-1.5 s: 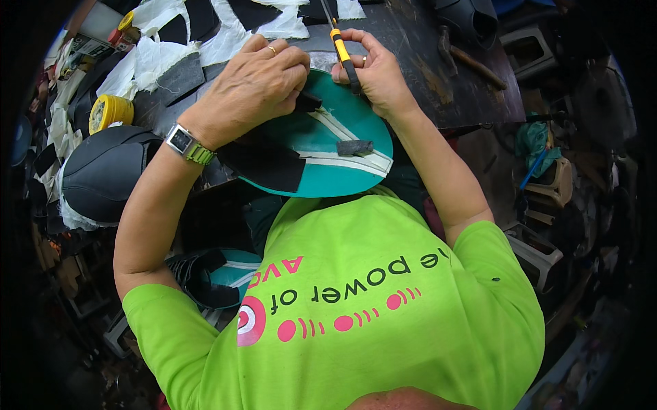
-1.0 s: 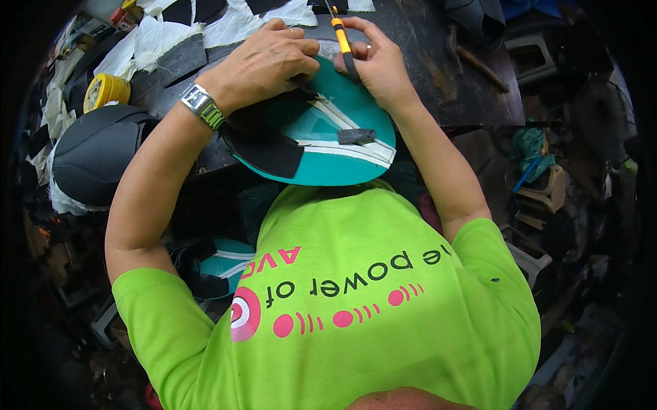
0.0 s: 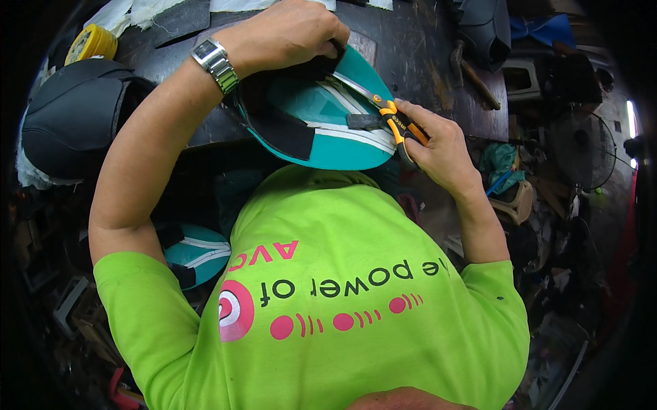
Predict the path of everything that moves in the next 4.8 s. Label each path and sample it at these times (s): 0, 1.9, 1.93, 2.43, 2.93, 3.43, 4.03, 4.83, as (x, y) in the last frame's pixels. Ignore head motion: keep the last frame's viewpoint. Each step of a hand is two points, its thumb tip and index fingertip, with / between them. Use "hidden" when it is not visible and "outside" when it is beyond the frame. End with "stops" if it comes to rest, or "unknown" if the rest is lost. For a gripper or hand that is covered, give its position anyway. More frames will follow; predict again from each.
black shoe upper with teal lining: (318, 111) (347, 67) (346, 67) (344, 64) (341, 63) (340, 64) (335, 61) outside
orange and black scissors: (388, 109) (381, 150) (380, 150) (376, 129) (375, 119) (373, 120) (447, 74) (437, 62)
left hand: (328, 56)/(326, 47) (300, 79)/(309, 66) (300, 76)/(308, 63) (298, 90)/(302, 76) (295, 95)/(304, 83) (292, 97)/(302, 84) (288, 94)/(297, 82) (220, 13)/outside
right hand: (405, 136)/(397, 102) (389, 177)/(380, 158) (389, 178)/(380, 159) (405, 149)/(382, 144) (406, 137)/(388, 130) (397, 143)/(384, 129) (435, 110)/(437, 81) outside

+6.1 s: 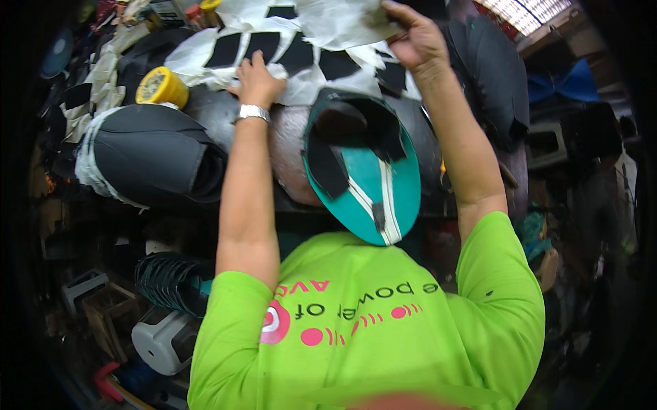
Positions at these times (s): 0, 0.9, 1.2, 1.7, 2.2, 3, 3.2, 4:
black shoe upper with teal lining: (363, 166) (363, 166) (363, 166) (363, 166) (363, 166) (363, 166) (363, 166) (354, 134)
black rectangular pad: hidden (352, 136) (352, 150) (361, 142) (377, 171) (390, 185) (354, 156) (356, 157)
white cloth piece: (344, 23) (348, 218) (340, 214) (346, 213) (354, 223) (378, 235) (363, 221) (366, 214)
left hand: (279, 79)/(259, 54) (327, 172)/(329, 167) (328, 174)/(330, 170) (332, 169)/(330, 170) (332, 186)/(339, 181) (348, 223)/(342, 205) (336, 198)/(321, 168) (336, 181)/(342, 169)
right hand: (391, 3)/outside (399, 186)/(405, 165) (386, 202)/(388, 185) (425, 188)/(423, 195) (407, 215)/(415, 186) (416, 207)/(414, 184) (385, 176)/(390, 148) (393, 166)/(386, 152)

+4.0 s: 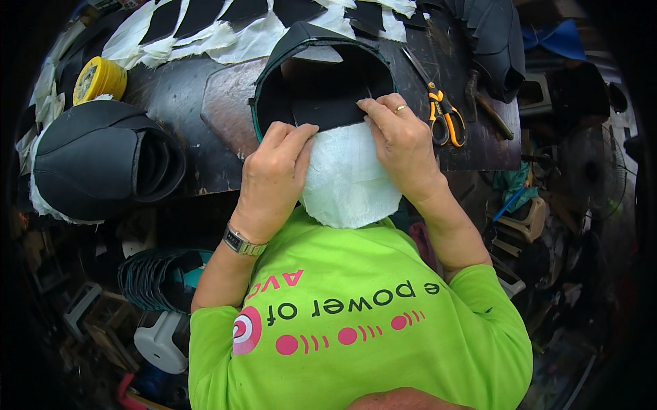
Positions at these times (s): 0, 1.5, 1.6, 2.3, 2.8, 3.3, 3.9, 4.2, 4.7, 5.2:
black shoe upper with teal lining: (323, 84) (328, 95) (330, 96) (333, 97) (329, 97) (237, 153) (194, 163) (295, 112) (308, 114) (315, 115)
black rectangular pad: (328, 111) (329, 104) (329, 103) (324, 98) (347, 102) (329, 104) (306, 108) (294, 110) (300, 110) (312, 112)
white cloth piece: (347, 176) (350, 174) (348, 173) (341, 185) (347, 180) (232, 256) (236, 286) (310, 195) (303, 178) (315, 183)
left hand: (307, 143)/(313, 128) (316, 141)/(313, 127) (316, 141)/(313, 128) (321, 145)/(345, 114) (341, 120)/(340, 99) (291, 179)/(288, 136) (246, 173)/(234, 112) (347, 129)/(331, 82) (257, 127)/(259, 91) (270, 139)/(284, 106)
right hand: (375, 119)/(365, 102) (407, 129)/(421, 91) (467, 190)/(523, 163) (349, 128)/(352, 98) (364, 126)/(363, 88) (266, 245)/(244, 187) (254, 265)/(212, 202) (359, 134)/(384, 66) (351, 141)/(348, 100) (362, 128)/(347, 120)

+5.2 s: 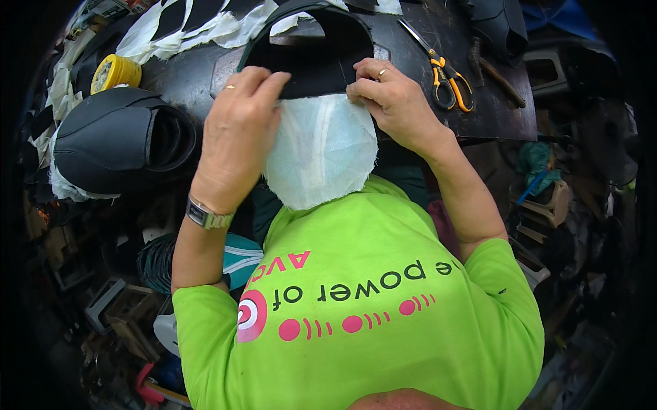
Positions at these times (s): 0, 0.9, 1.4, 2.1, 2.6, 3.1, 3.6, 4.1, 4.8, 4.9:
black shoe upper with teal lining: (310, 77) (305, 69) (306, 65) (306, 67) (313, 67) (313, 69) (313, 67) (313, 67) (316, 65) (317, 62)
black rectangular pad: (313, 81) (305, 69) (303, 61) hidden hidden (313, 66) (312, 64) (308, 65) (317, 62) (318, 59)
white cloth piece: (320, 149) (340, 147) (334, 146) (337, 144) (340, 146) (355, 145) (354, 145) (348, 149) stops
left hand: (274, 107)/(283, 76) (316, 110)/(338, 87) (314, 100)/(342, 65) (317, 96)/(340, 71) (316, 101)/(348, 83) (328, 106)/(370, 88) (323, 111)/(370, 91) (323, 109)/(366, 91) (315, 107)/(361, 91) (314, 104)/(359, 77)
right hand: (366, 95)/(349, 88) (356, 44)/(354, 38) (348, 106)/(368, 94) (365, 84)/(355, 66) (384, 84)/(376, 81) (387, 77)/(407, 85) (387, 91)/(391, 88) (371, 72)/(353, 60) (376, 86)/(365, 79) (378, 87)/(366, 81)

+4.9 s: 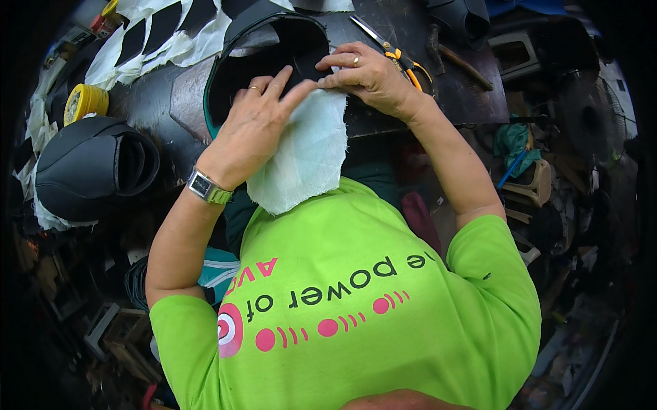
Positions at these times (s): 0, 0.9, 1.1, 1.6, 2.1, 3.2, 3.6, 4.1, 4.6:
black shoe upper with teal lining: (269, 70) (279, 66) (292, 60) (287, 61) (282, 70) (280, 75) (295, 68) (314, 69) (310, 74)
black rectangular pad: (269, 68) (302, 74) (312, 55) (306, 51) (305, 52) (301, 59) (311, 54) (312, 51) (319, 59)
white cloth piece: (306, 149) (291, 149) (348, 106) (366, 69) (363, 71) (352, 78) (354, 79) (328, 104) (337, 112)
hammer with wooden handle: (454, 58) (454, 58) (454, 58) (454, 58) (454, 58) (454, 58) (454, 58) (447, 54) (407, 47)
left hand: (270, 113)/(311, 80) (254, 111)/(288, 86) (241, 117)/(277, 89) (280, 121)/(288, 99) (285, 124)/(284, 117) (292, 129)/(286, 97) (286, 164)/(293, 115) (276, 27)/outside (248, 54)/(255, 9)
right hand: (334, 87)/(320, 83) (330, 98)/(326, 36) (370, 39)/outside (313, 132)/(309, 94) (317, 107)/(320, 88) (311, 137)/(305, 120) (310, 145)/(298, 101) (453, 66)/(453, 50) (393, 97)/(393, 50)

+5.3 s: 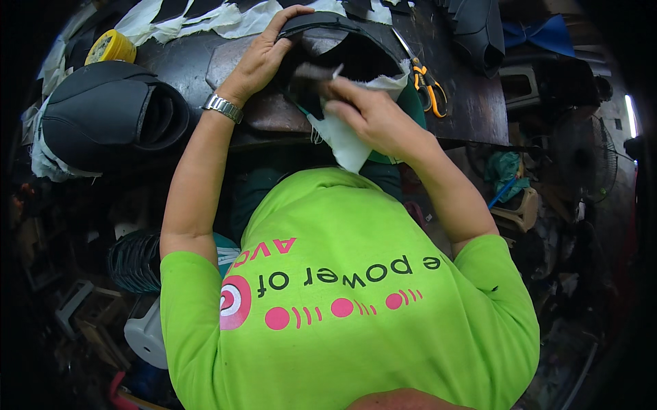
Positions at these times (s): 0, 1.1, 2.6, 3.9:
black shoe upper with teal lining: (349, 77) (340, 91) (318, 94) (320, 87)
black rectangular pad: hidden (335, 98) (322, 92) (313, 89)
white cloth piece: (347, 133) (345, 146) (316, 150) (312, 152)
hammer with wooden handle: (331, 88) (384, 88) (395, 121) (373, 101)
left hand: (289, 43)/(307, 6) (301, 35)/(324, 16) (341, 20)/(329, 20) (335, 15)/(336, 12)
right hand: (329, 111)/(321, 86) (386, 119)/(380, 89) (396, 138)/(389, 114) (377, 117)/(377, 88)

